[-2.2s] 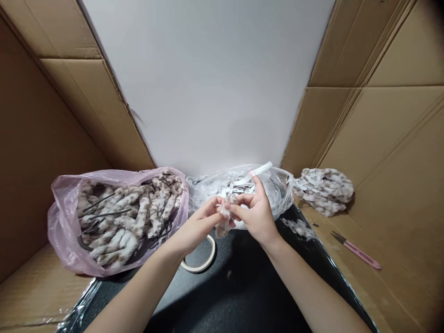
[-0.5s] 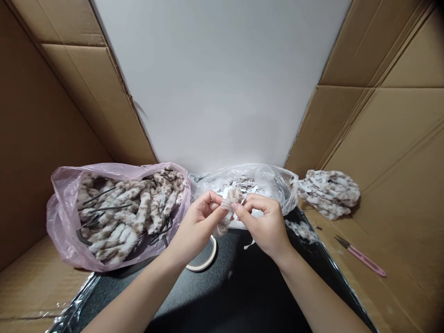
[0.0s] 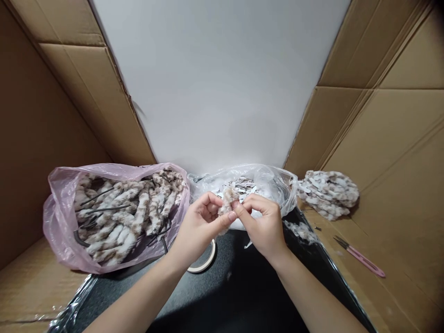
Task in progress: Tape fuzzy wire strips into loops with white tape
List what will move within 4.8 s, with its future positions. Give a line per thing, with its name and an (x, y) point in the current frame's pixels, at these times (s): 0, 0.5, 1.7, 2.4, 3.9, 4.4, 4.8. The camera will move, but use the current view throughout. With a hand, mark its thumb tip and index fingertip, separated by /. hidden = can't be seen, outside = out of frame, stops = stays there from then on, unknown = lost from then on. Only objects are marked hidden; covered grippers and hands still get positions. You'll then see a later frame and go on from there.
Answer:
white and brown fuzzy wire strip: (228, 203) (226, 206) (259, 250) (248, 237) (232, 240) (225, 240) (229, 209)
strip of white tape: (248, 243) (247, 236) hidden (244, 207) (233, 217) (235, 223) (239, 247)
left hand: (237, 211)/(222, 209) (229, 204)/(223, 211) (243, 253)/(246, 267) (240, 239)/(240, 251) (243, 225)/(234, 240) (234, 224)/(238, 233) (238, 225)/(233, 235)
right hand: (235, 201)/(242, 223) (229, 209)/(237, 221) unknown

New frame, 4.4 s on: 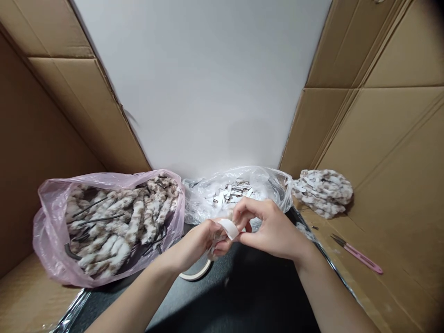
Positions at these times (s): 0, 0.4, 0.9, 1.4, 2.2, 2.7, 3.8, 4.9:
white and brown fuzzy wire strip: (218, 246) (223, 214) (242, 226) (247, 232) (241, 234) (237, 240) (239, 239) (238, 224)
strip of white tape: (228, 228) (234, 252) (235, 217) (233, 215) (230, 213) (231, 222) (224, 236) (229, 242)
left hand: (227, 228)/(232, 238) (233, 230)/(228, 240) (231, 226)/(242, 223) (238, 232)/(244, 232) (236, 229)/(228, 233) (233, 229)/(229, 245) (233, 228)/(226, 241) (229, 229)/(232, 232)
right hand: (242, 234)/(236, 227) (239, 213)/(237, 204) (230, 215)/(230, 217) (231, 219)/(237, 199) (231, 224)/(238, 204) (229, 233)/(235, 220) (243, 228)/(233, 218) (234, 220)/(235, 206)

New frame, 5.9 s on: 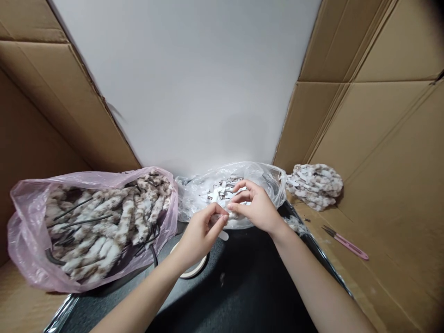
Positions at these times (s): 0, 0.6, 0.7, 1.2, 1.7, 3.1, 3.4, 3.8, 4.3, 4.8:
white and brown fuzzy wire strip: (231, 216) (226, 215) (226, 216) (223, 208) (218, 207) (221, 218) (221, 216) (223, 216) (217, 228) (218, 221)
strip of white tape: (223, 234) (217, 230) (218, 226) hidden hidden hidden hidden hidden hidden hidden
left hand: (228, 215)/(225, 222) (221, 210)/(216, 216) (221, 208)/(215, 214) (217, 202)/(211, 208) (221, 212)/(209, 212) (220, 217)/(220, 217) (220, 218)/(218, 219) (205, 204)/(218, 211) (209, 205)/(199, 225) (212, 214)/(207, 230)
right hand: (228, 207)/(234, 194) (227, 207)/(233, 197) (228, 209)/(230, 200) (225, 210)/(229, 203) (238, 201)/(232, 199) (226, 203)/(232, 199) (226, 208)/(230, 199) (230, 198)/(244, 196) (230, 198)/(225, 201) (226, 219)/(223, 209)

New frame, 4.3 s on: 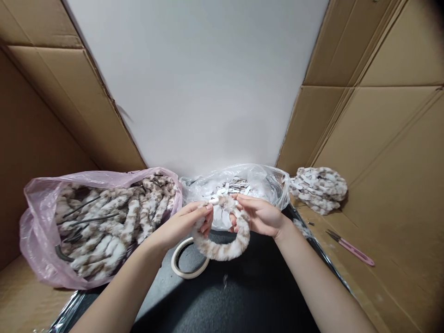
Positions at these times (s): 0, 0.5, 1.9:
white and brown fuzzy wire strip: (222, 229) (223, 222) (289, 158)
left hand: (214, 206)/(205, 225) (217, 215)/(212, 231) (218, 213)/(222, 199)
right hand: (235, 199)/(230, 202) (231, 220)/(228, 210) (301, 158)/(293, 151)

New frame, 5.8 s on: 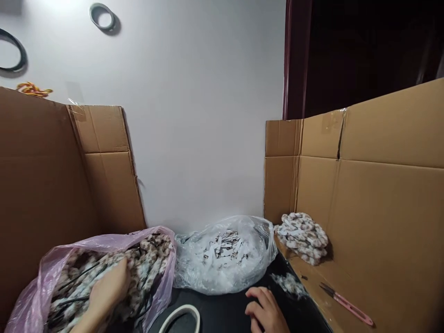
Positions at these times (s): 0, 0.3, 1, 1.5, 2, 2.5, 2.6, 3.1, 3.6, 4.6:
white and brown fuzzy wire strip: hidden (128, 245) (177, 266) (223, 264) (224, 258) (225, 264) (225, 265) (223, 271) (226, 274) (224, 267)
left hand: (129, 267)/(132, 270) (131, 228)/(125, 233) (164, 234)/(163, 229) (222, 272)/(226, 285) (221, 268)/(220, 288) (220, 268)/(212, 289) (220, 267)/(213, 287) (220, 273)/(213, 291) (224, 274)/(219, 295) (223, 264)/(221, 284)
right hand: (259, 317)/(248, 316) (260, 311)/(252, 314) (201, 273)/(197, 275) (222, 256)/(224, 255) (220, 261)/(224, 263) (227, 269)/(225, 251) (229, 266)/(228, 260) (223, 273)/(222, 270) (224, 277)/(219, 277) (223, 267)/(225, 260)

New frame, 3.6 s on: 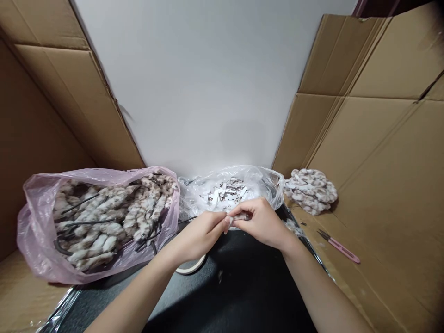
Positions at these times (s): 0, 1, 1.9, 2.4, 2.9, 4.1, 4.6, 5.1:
left hand: (232, 219)/(225, 235) (232, 210)/(228, 227) (231, 207)/(223, 225) (230, 209)/(223, 226) (233, 210)/(223, 231) (234, 214)/(226, 236) (230, 210)/(221, 228) (229, 210)/(223, 232)
right hand: (232, 221)/(226, 220) (232, 213)/(234, 206) (232, 219)/(230, 202) (229, 220)/(228, 214) (225, 221)/(224, 220) (231, 222)/(224, 214) (234, 217)/(234, 216) (231, 217)/(228, 216)

